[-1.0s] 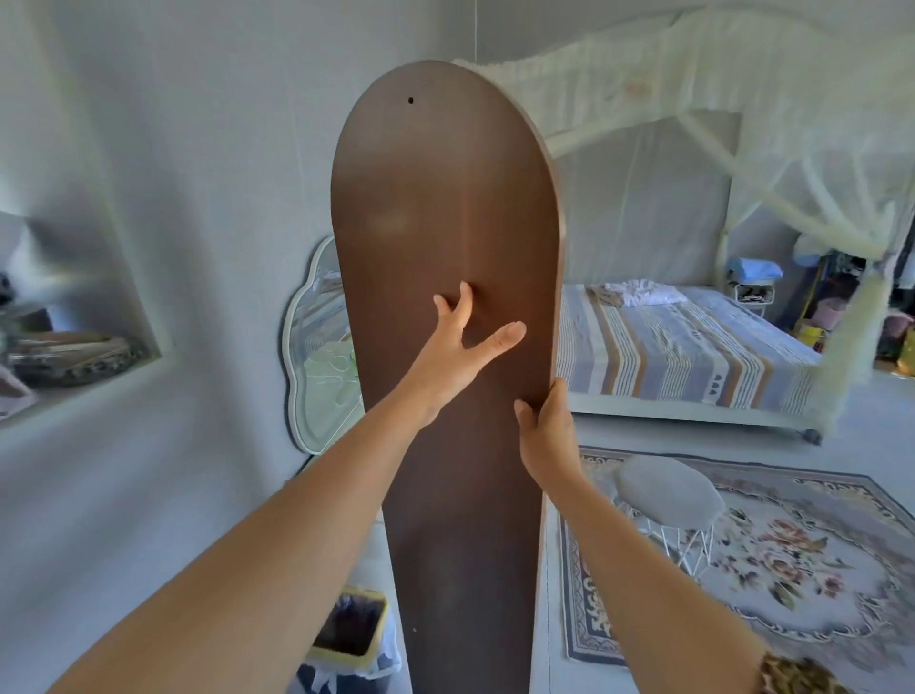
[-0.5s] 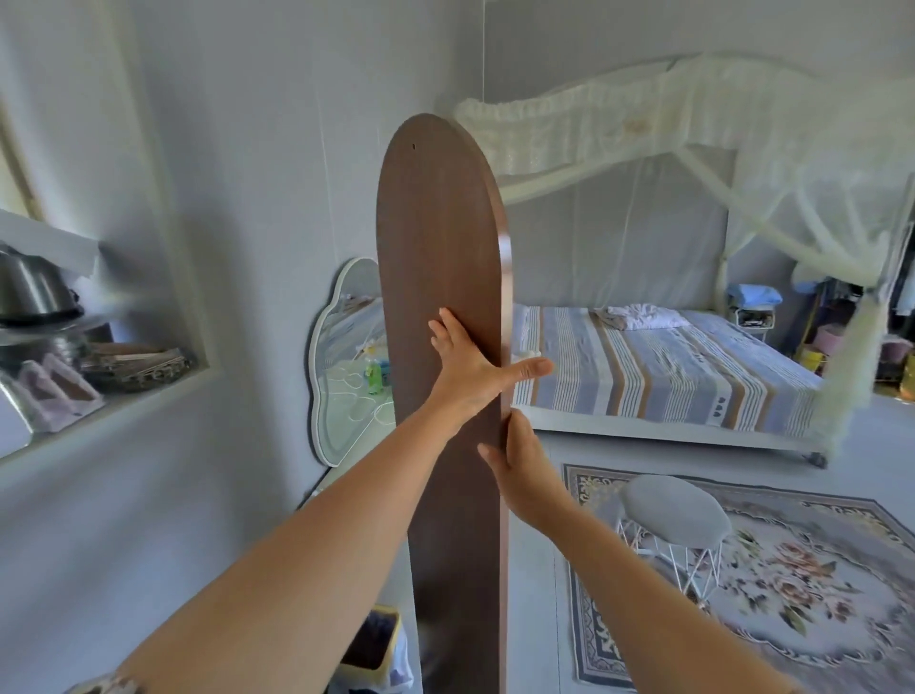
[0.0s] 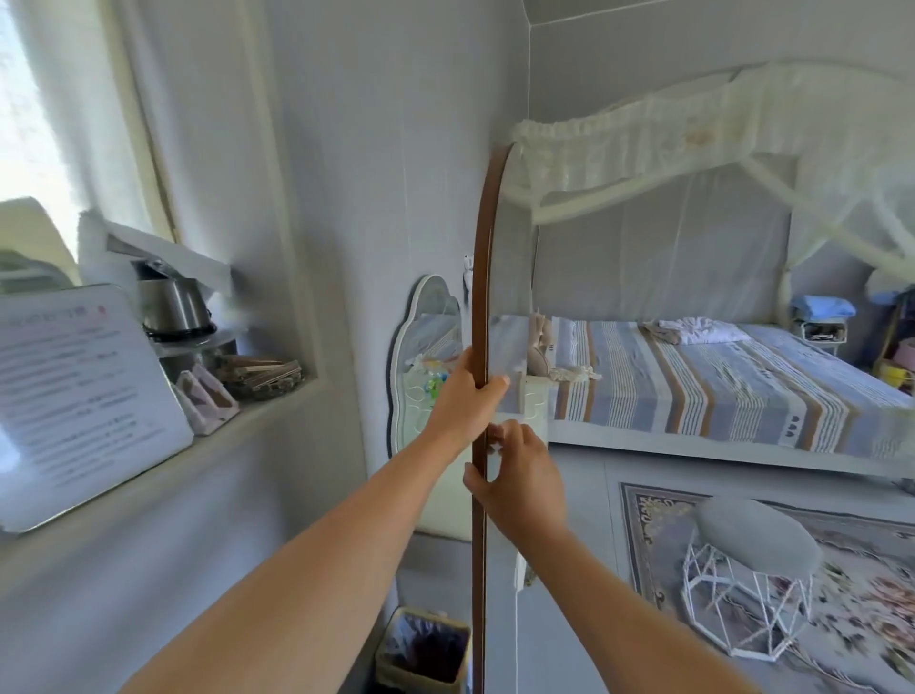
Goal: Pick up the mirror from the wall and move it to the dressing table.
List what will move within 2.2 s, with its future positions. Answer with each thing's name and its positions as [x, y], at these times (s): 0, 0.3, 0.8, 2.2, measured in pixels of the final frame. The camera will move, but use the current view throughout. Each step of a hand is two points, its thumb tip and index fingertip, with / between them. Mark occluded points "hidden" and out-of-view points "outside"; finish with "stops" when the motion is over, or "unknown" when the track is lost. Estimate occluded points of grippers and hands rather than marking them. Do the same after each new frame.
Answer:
tall arched mirror with brown wooden back: [493, 429] [440, 431] [347, 420] [267, 437]
left hand: [501, 375]/[497, 367] [438, 379]/[424, 389] [336, 385]/[305, 397] [252, 397]/[262, 402]
right hand: [468, 461]/[487, 436] [411, 463]/[426, 435] [316, 463]/[337, 439] [230, 474]/[261, 443]

